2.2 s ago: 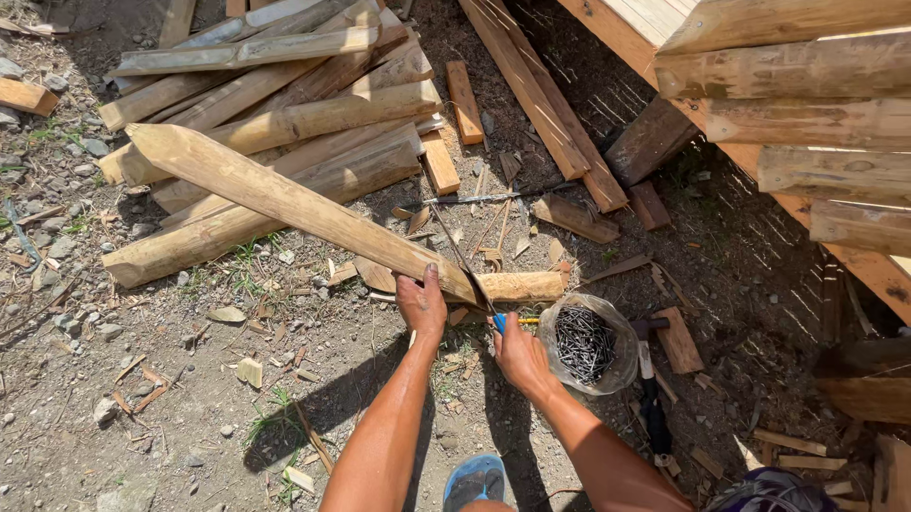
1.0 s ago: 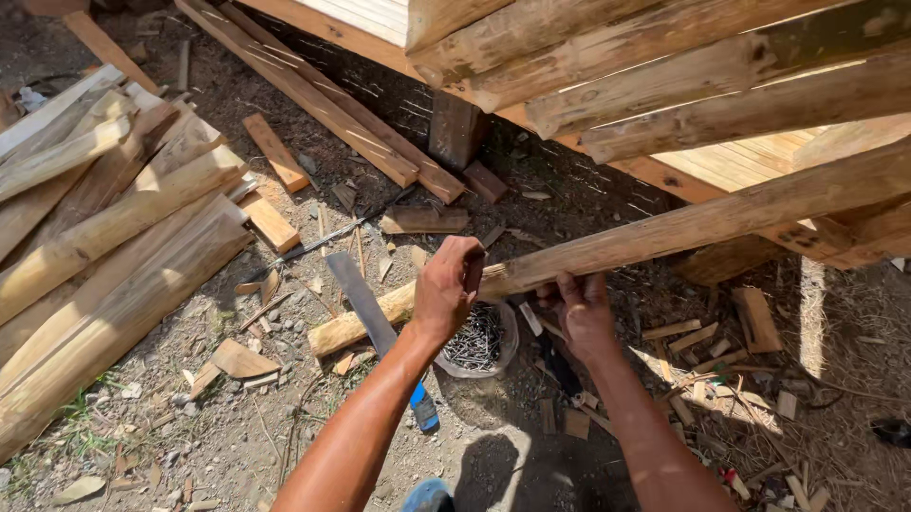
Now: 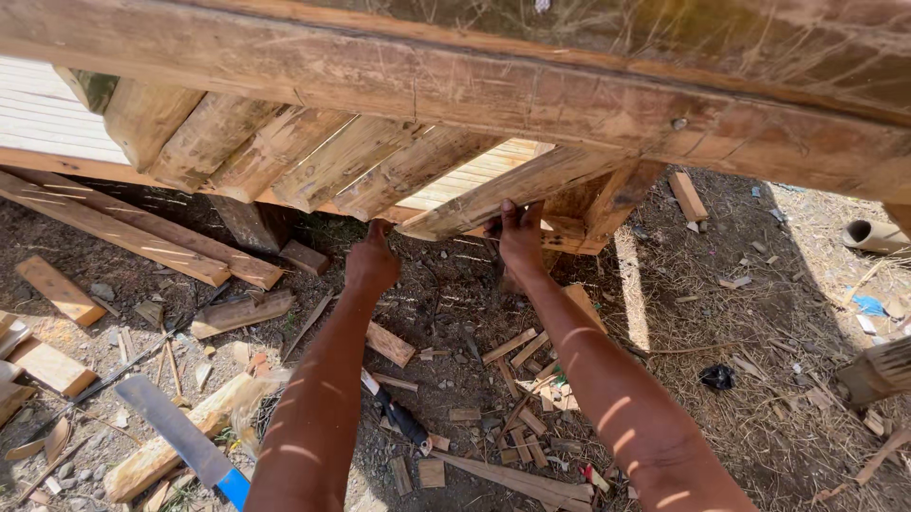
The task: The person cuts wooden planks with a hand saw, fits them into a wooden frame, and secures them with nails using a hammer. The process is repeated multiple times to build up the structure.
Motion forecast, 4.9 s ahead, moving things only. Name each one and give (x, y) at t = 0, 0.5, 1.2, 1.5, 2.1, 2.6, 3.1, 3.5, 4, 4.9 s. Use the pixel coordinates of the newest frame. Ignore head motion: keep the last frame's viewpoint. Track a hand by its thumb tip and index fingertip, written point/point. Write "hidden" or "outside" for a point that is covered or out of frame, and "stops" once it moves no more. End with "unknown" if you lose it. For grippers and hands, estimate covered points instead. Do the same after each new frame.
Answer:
bamboo slat with pointed ends: (548, 174) (488, 178) (531, 179) (551, 209) (195, 253) outside outside outside outside outside
machete with blue handle: (192, 445) (192, 445) (192, 445) (192, 445) (192, 445) (236, 421) (196, 398) (191, 410) (121, 369) (183, 415)
left hand: (388, 257)/(385, 228) (411, 251)/(408, 252) (420, 214)/(411, 218) (417, 214)/(407, 218) (221, 332)/(217, 332) outside (16, 422)/outside (9, 422)/outside (39, 423)/(23, 426) (51, 404)/(33, 410)
right hand: (504, 200)/(519, 188) (493, 185)/(501, 177) (435, 298)/(437, 299) (518, 224)/(507, 225) (213, 405)/(213, 364) (276, 481)/(280, 438) (224, 452)/(225, 420) (221, 437)/(221, 427) (183, 429)/(183, 408) (194, 439)/(207, 432)

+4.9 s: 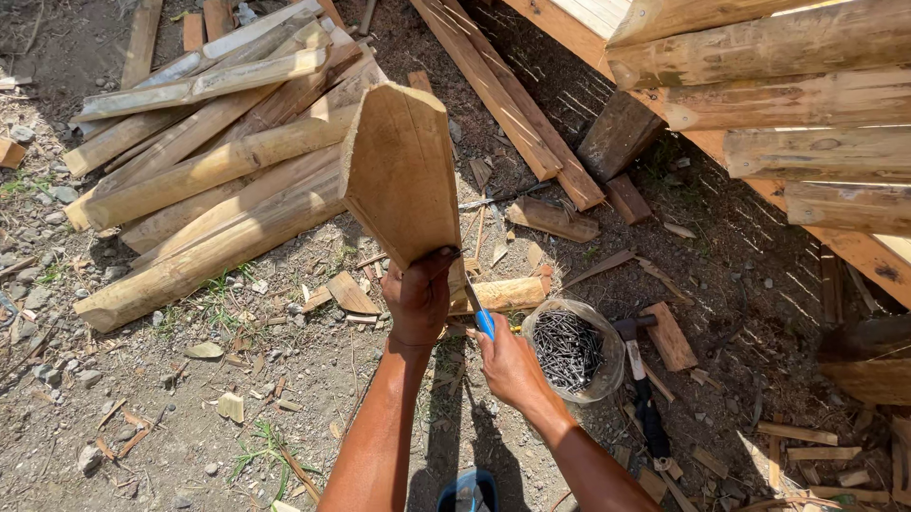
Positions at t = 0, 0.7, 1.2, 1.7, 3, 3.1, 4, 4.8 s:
bamboo slat with pointed ends: (410, 199) (400, 175) (462, 200) (447, 189) outside outside outside outside
machete with blue handle: (474, 303) (472, 302) (486, 310) (494, 292) (474, 324) stops
left hand: (449, 254)/(448, 256) (449, 247)/(445, 243) (477, 258)/(472, 254) (470, 255)/(466, 256) (879, 406)/(887, 412) outside (762, 275)/(752, 273) (777, 267)/(767, 266)
right hand: (481, 337)/(485, 333) (479, 344)/(486, 336) (490, 334)/(499, 314) (492, 341)/(502, 309) (638, 362)/(644, 365) (683, 366)/(688, 367) outside outside

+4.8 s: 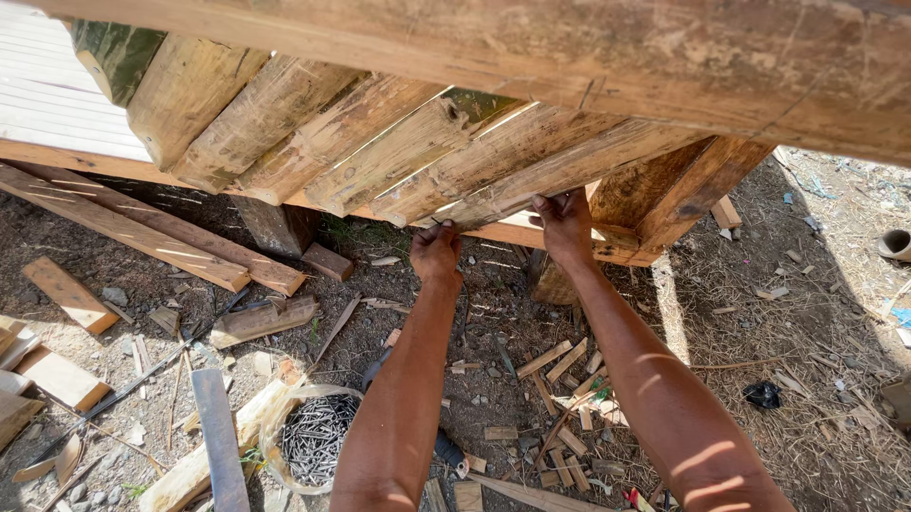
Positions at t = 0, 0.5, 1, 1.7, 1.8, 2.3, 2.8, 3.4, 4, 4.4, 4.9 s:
bamboo slat with pointed ends: (576, 166) (590, 152) (621, 150) (644, 187) (612, 171) (545, 175) (492, 204) hidden hidden hidden hidden
claw hammer with black grip: (438, 441) (438, 441) (438, 441) (552, 382) (595, 353) (681, 249) (684, 258) (681, 315) hidden hidden hidden
small steel nail: (437, 223) (428, 251) (437, 226) (438, 230) (434, 228) hidden hidden hidden hidden hidden hidden
left hand: (446, 226)/(440, 229) (429, 247)/(432, 243) (438, 224)/(441, 225) (441, 223)/(424, 218) (425, 230)/(424, 225) (439, 220)/(437, 221) (450, 231)/(444, 227) (641, 140)/(648, 137) (655, 134)/(663, 131) (653, 135)/(659, 131) (649, 125)/(655, 122)
right hand: (535, 198)/(551, 188) (542, 187)/(535, 198) (456, 327)/(454, 318) (554, 398)/(566, 395) (582, 363)/(590, 368) (658, 241)/(656, 255) (661, 246)/(649, 250) (658, 254)/(654, 273) (796, 256)/(803, 247) (835, 236)/(840, 231) (767, 220)/(767, 221)

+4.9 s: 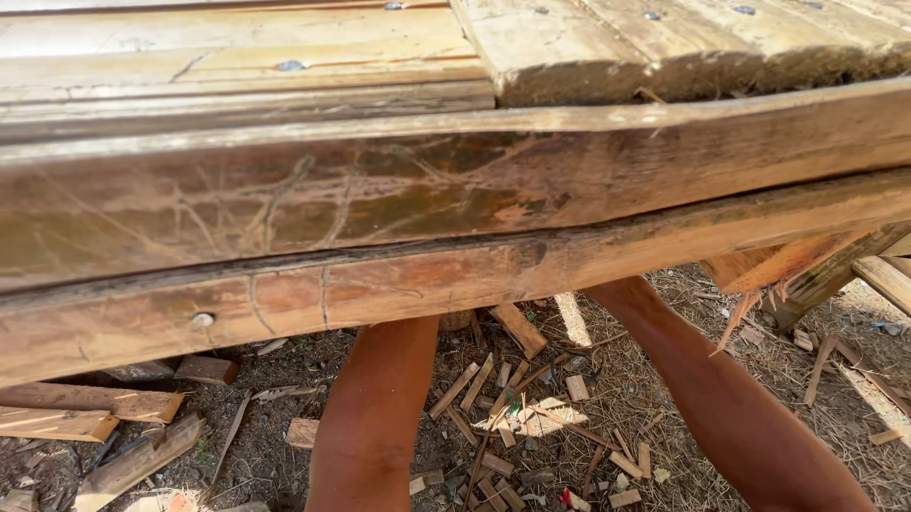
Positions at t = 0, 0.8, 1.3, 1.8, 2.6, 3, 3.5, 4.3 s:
bamboo slat with pointed ends: hidden hidden (283, 278) (299, 250) (281, 270) (267, 299) (285, 269) (113, 301)
claw hammer with black grip: hidden hidden hidden (583, 227) hidden hidden (553, 210) (299, 441)
left hand: (428, 167)/(435, 162) (398, 213)/(404, 209) (397, 205)/(403, 202) (385, 210)/(392, 204) (390, 217)/(392, 209) (395, 220)/(398, 212) (385, 217)/(402, 223) outside
right hand: (551, 229)/(553, 229) (565, 206)/(566, 214) (557, 211)/(562, 227) (574, 174)/(579, 192) (584, 173)/(592, 182) (568, 176)/(579, 187) (554, 208)/(552, 214) (310, 457)/(331, 438)

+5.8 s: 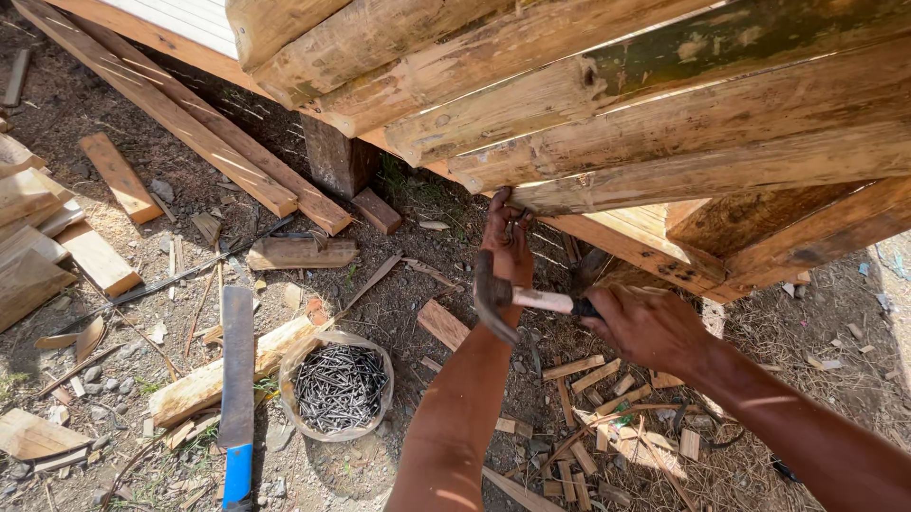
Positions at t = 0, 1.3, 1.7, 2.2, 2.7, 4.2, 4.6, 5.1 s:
claw hammer with black grip: (562, 304) (582, 272) (578, 349) (566, 291) (588, 253) hidden hidden hidden
small steel nail: (518, 213) (532, 212) (539, 211) hidden hidden hidden hidden hidden
left hand: (516, 221)/(519, 210) (556, 217)/(541, 229) (560, 214)/(547, 227) (455, 290)/(450, 291) (441, 298)/(434, 296) (306, 291)/(303, 286) (88, 371)/(84, 365) (26, 358)/outside
right hand: (590, 307)/(597, 282) (596, 309)/(619, 302) (598, 318)/(605, 296) (579, 308)/(595, 286) (579, 304)/(594, 288) (307, 414)/(311, 401) (201, 426)/(217, 417) (235, 406)/(252, 396)

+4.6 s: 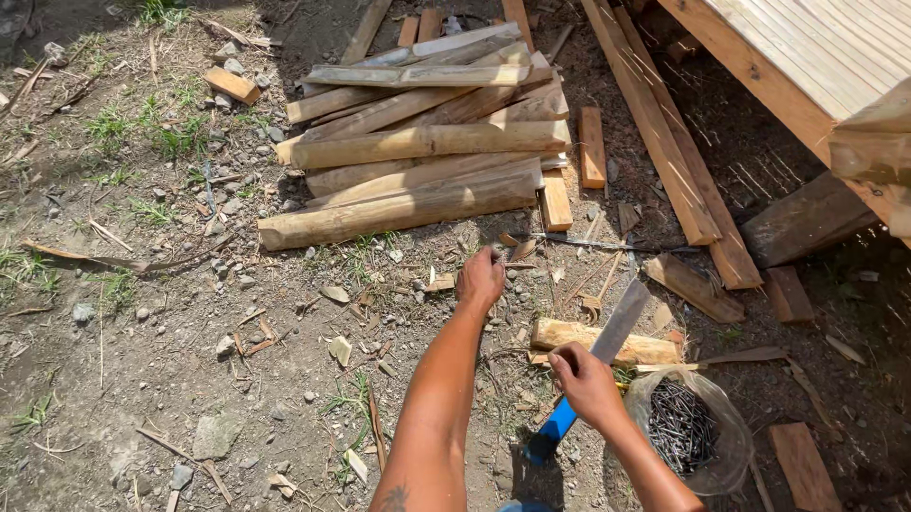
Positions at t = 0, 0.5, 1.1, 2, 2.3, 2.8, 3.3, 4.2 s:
machete with blue handle: (598, 356) (598, 356) (600, 365) outside outside outside outside outside
wide split bamboo slat: (401, 212) (401, 212) (449, 229) outside outside outside outside outside
left hand: (500, 266)/(496, 260) (461, 231)/(445, 197) (483, 222)/(491, 215) outside outside outside outside outside
right hand: (552, 358)/(556, 359) (542, 355)/(551, 357) (562, 392)/(585, 391) outside outside outside outside outside

